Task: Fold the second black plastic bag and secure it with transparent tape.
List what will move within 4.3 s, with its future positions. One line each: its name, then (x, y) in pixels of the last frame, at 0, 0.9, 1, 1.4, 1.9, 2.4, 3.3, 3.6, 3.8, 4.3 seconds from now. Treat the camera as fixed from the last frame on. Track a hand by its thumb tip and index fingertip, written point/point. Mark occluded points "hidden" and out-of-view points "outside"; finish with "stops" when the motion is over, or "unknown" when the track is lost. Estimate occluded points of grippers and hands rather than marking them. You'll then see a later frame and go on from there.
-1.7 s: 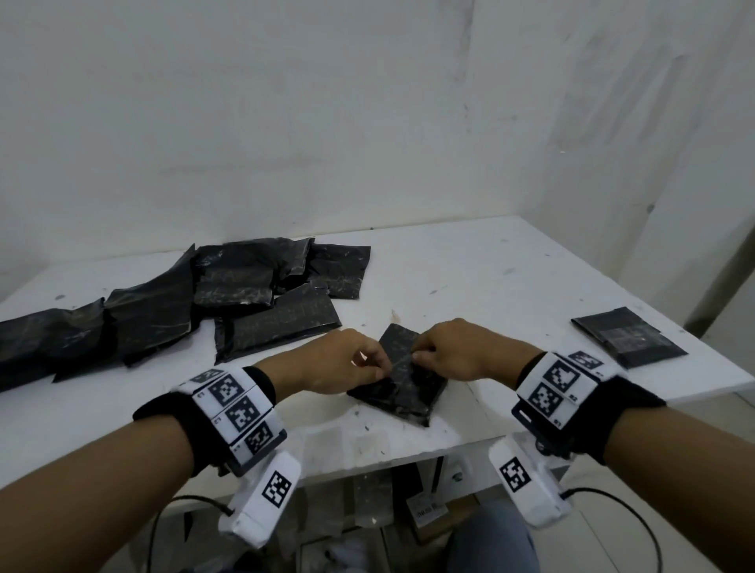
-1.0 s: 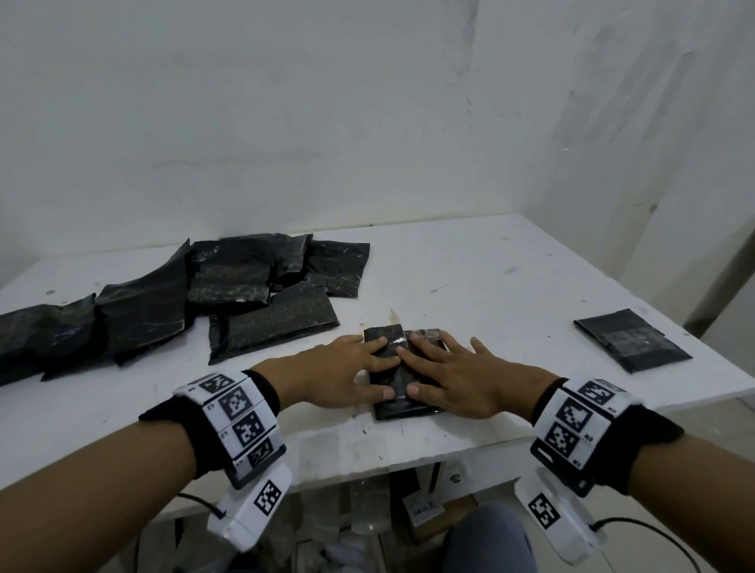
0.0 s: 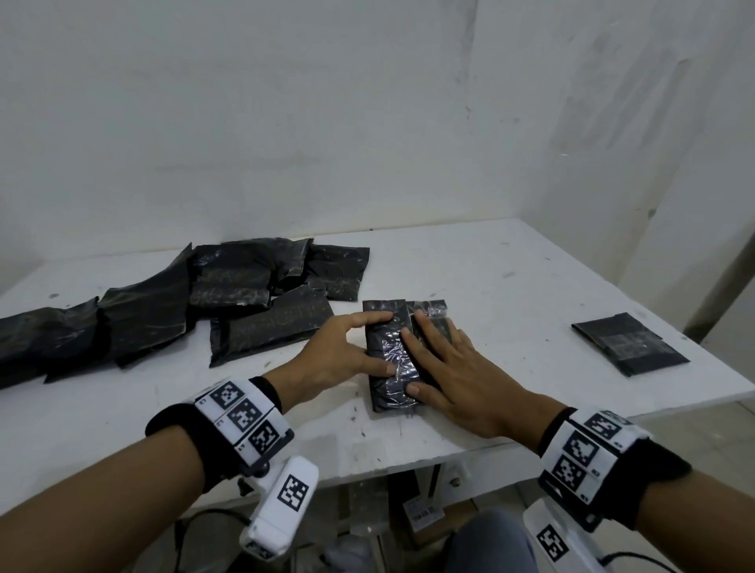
black plastic bag folded into a square: (406, 356) (313, 367) (303, 376) (294, 400) (282, 434) (268, 431) (305, 414) (304, 412) (304, 412) (327, 415)
transparent tape strip: hidden (368, 508) (368, 508) (368, 508) (368, 508) (375, 477) (321, 396) (319, 394) (320, 394) (338, 401)
left hand: (392, 375)/(394, 316) (307, 401)/(301, 314) (296, 413)/(288, 323) (281, 441)/(277, 343) (271, 476)/(266, 370) (254, 476)/(250, 367) (293, 456)/(287, 350) (292, 454)/(284, 351) (294, 453)/(286, 350) (307, 451)/(308, 354)
right hand: (409, 389)/(403, 332) (316, 403)/(309, 331) (309, 414)/(299, 338) (388, 407)/(387, 390) (368, 510)/(373, 459) (373, 491)/(371, 458) (324, 433)/(319, 352) (322, 429)/(317, 351) (316, 432)/(303, 368) (328, 425)/(317, 383)

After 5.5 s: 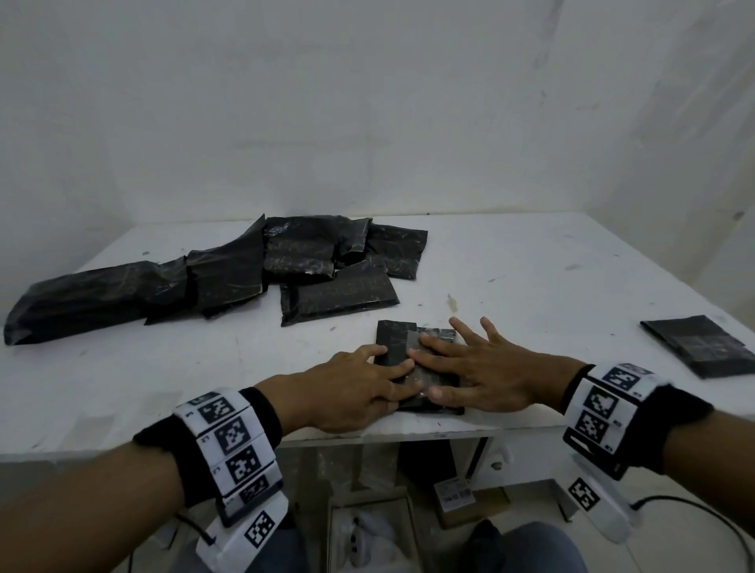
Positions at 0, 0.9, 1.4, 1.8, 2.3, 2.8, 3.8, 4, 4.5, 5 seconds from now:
black plastic bag folded into a square: (418, 366) (419, 367) (413, 372) (415, 368) (421, 374) (423, 370) (411, 356) (412, 339) (482, 338) (625, 357)
transparent tape strip: (423, 360) (423, 366) (421, 368) (424, 365) (427, 371) (428, 366) (416, 351) (420, 336) (491, 334) (631, 354)
left hand: (396, 405)/(421, 384) (396, 409)/(426, 393) (411, 351)/(430, 331) (410, 363)/(427, 340) (416, 360)/(421, 332) (417, 380)/(420, 340) (394, 341)/(381, 305) (396, 326)/(382, 282) (468, 319)/(448, 281) (658, 387)/(626, 339)
right hand: (432, 395)/(411, 350) (408, 362)/(404, 334) (421, 430)/(413, 366) (437, 460)/(410, 388) (442, 399)/(432, 351) (451, 449)/(430, 386) (430, 326)/(435, 311) (441, 314)/(444, 301) (502, 340)/(504, 292) (652, 360)/(651, 347)

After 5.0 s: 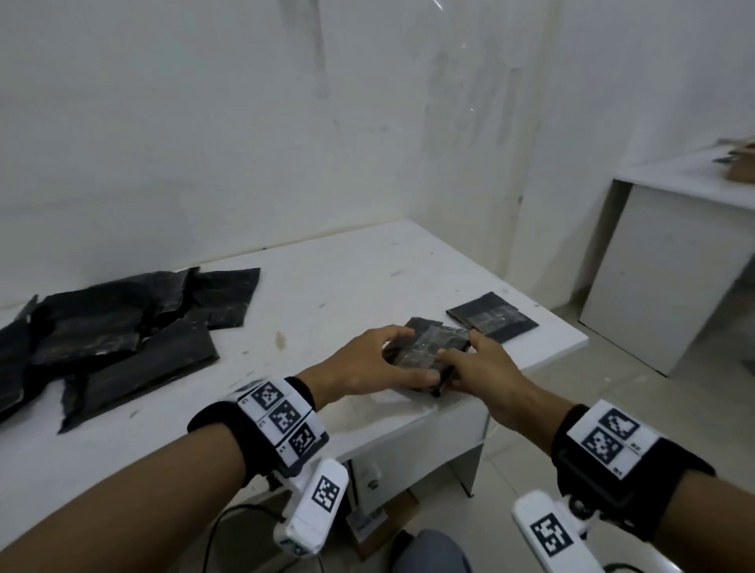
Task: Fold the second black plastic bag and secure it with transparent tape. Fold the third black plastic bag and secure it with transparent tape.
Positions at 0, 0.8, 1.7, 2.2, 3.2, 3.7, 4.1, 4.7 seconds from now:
black plastic bag folded into a square: (427, 351) (438, 338) (388, 358) stops
long black plastic bag: (139, 373) (139, 373) (139, 373) (146, 364) (176, 412) (151, 384) (156, 411) (155, 416)
left hand: (437, 377)/(420, 337) (420, 391)/(430, 328) (222, 397)/(223, 356) (100, 407)/(79, 382) (104, 439)/(99, 433) (58, 432)/(32, 401) (60, 427)/(59, 422) (40, 421)/(59, 420)
right hand: (438, 350)/(439, 337) (453, 373)/(450, 340) (298, 378)/(302, 364) (193, 357)/(208, 338) (224, 394)/(253, 375) (219, 386)/(219, 367) (204, 384)/(216, 365) (211, 362)/(218, 377)

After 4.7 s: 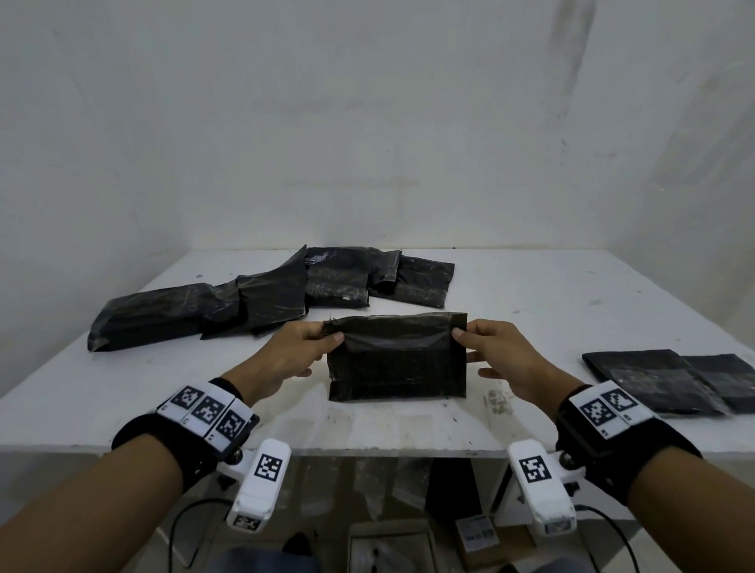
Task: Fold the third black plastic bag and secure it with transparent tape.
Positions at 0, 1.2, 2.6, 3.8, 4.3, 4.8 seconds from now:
long black plastic bag: (398, 357) (397, 357) (400, 371) (386, 340) (380, 344) (380, 353)
left hand: (341, 332)/(345, 336) (331, 339)/(344, 330) (341, 370)/(346, 357) (375, 328)/(382, 291) (370, 350)/(368, 282) (371, 363)/(365, 297)
right hand: (455, 329)/(459, 343) (455, 329)/(445, 328) (457, 367)/(453, 357) (400, 259)/(386, 247) (377, 261)/(369, 261) (363, 258)/(366, 275)

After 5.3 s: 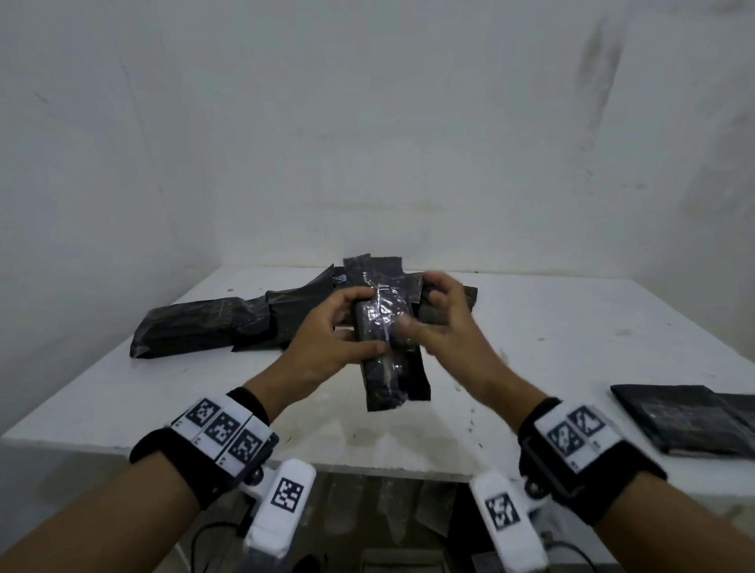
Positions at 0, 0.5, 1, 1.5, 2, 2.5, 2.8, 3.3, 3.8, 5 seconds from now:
long black plastic bag: (387, 334) (373, 331) (380, 349) (378, 376) (378, 379) (381, 383) (381, 388) (350, 418) (359, 452) (360, 458)
transparent tape strip: (436, 506) (436, 506) (436, 506) (436, 506) (436, 506) (436, 506) (436, 506) (436, 506) (429, 509) (450, 487)
left hand: (386, 349)/(376, 293) (367, 330)/(358, 291) (367, 360)/(363, 305) (366, 391)/(362, 328) (354, 338)/(360, 315) (366, 358)/(361, 311) (367, 382)/(357, 330) (337, 413)/(331, 357) (345, 446)/(341, 386) (348, 451)/(349, 388)
right hand: (396, 316)/(421, 272) (378, 384)/(392, 347) (383, 406)/(390, 357) (374, 436)/(392, 394) (371, 441)/(388, 390) (374, 446)/(391, 394) (373, 451)/(393, 398) (482, 486)/(495, 485) (438, 527)/(440, 508) (464, 537)/(448, 463)

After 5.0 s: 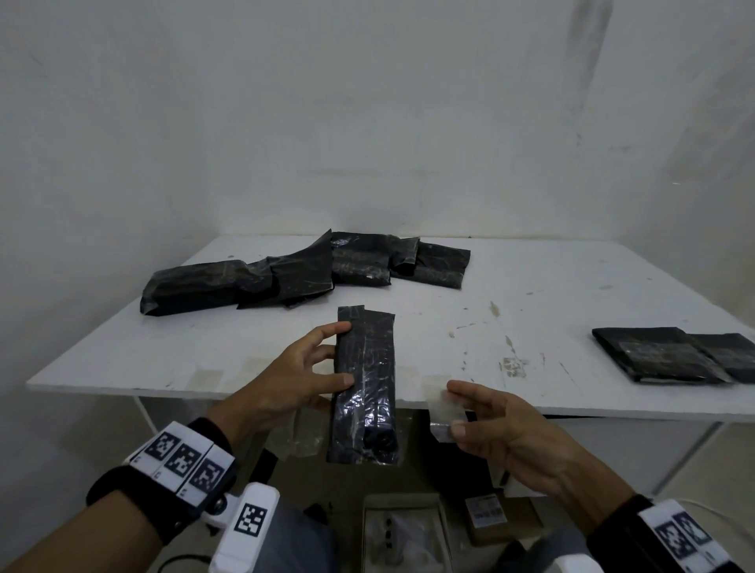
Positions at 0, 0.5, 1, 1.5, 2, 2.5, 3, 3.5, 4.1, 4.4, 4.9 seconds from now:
long black plastic bag: (363, 385) (379, 377) (375, 366) (378, 365) (378, 364) (378, 365) (378, 365) (390, 372) (396, 386) (394, 376) (374, 360)
transparent tape strip: (445, 410) (398, 349) (380, 361) (384, 365) (386, 363) (383, 365) (386, 366) (395, 370) (402, 385) (399, 376) (380, 353)
left hand: (352, 378)/(352, 327) (369, 375)/(365, 320) (366, 366)/(358, 308) (367, 366)/(358, 307) (369, 366)/(359, 306) (367, 365)/(360, 305) (377, 376)/(362, 306) (385, 382)/(371, 307) (395, 399)/(385, 321) (392, 387)/(381, 310) (365, 308)/(344, 268)
right hand: (457, 441)/(443, 390) (399, 405)/(409, 315) (380, 411)/(390, 320) (385, 408)/(393, 321) (378, 400)/(394, 323) (375, 408)/(395, 326) (372, 406)/(377, 341) (385, 365)/(385, 314) (398, 323)/(432, 263) (403, 299)/(434, 257) (380, 346)/(367, 334)

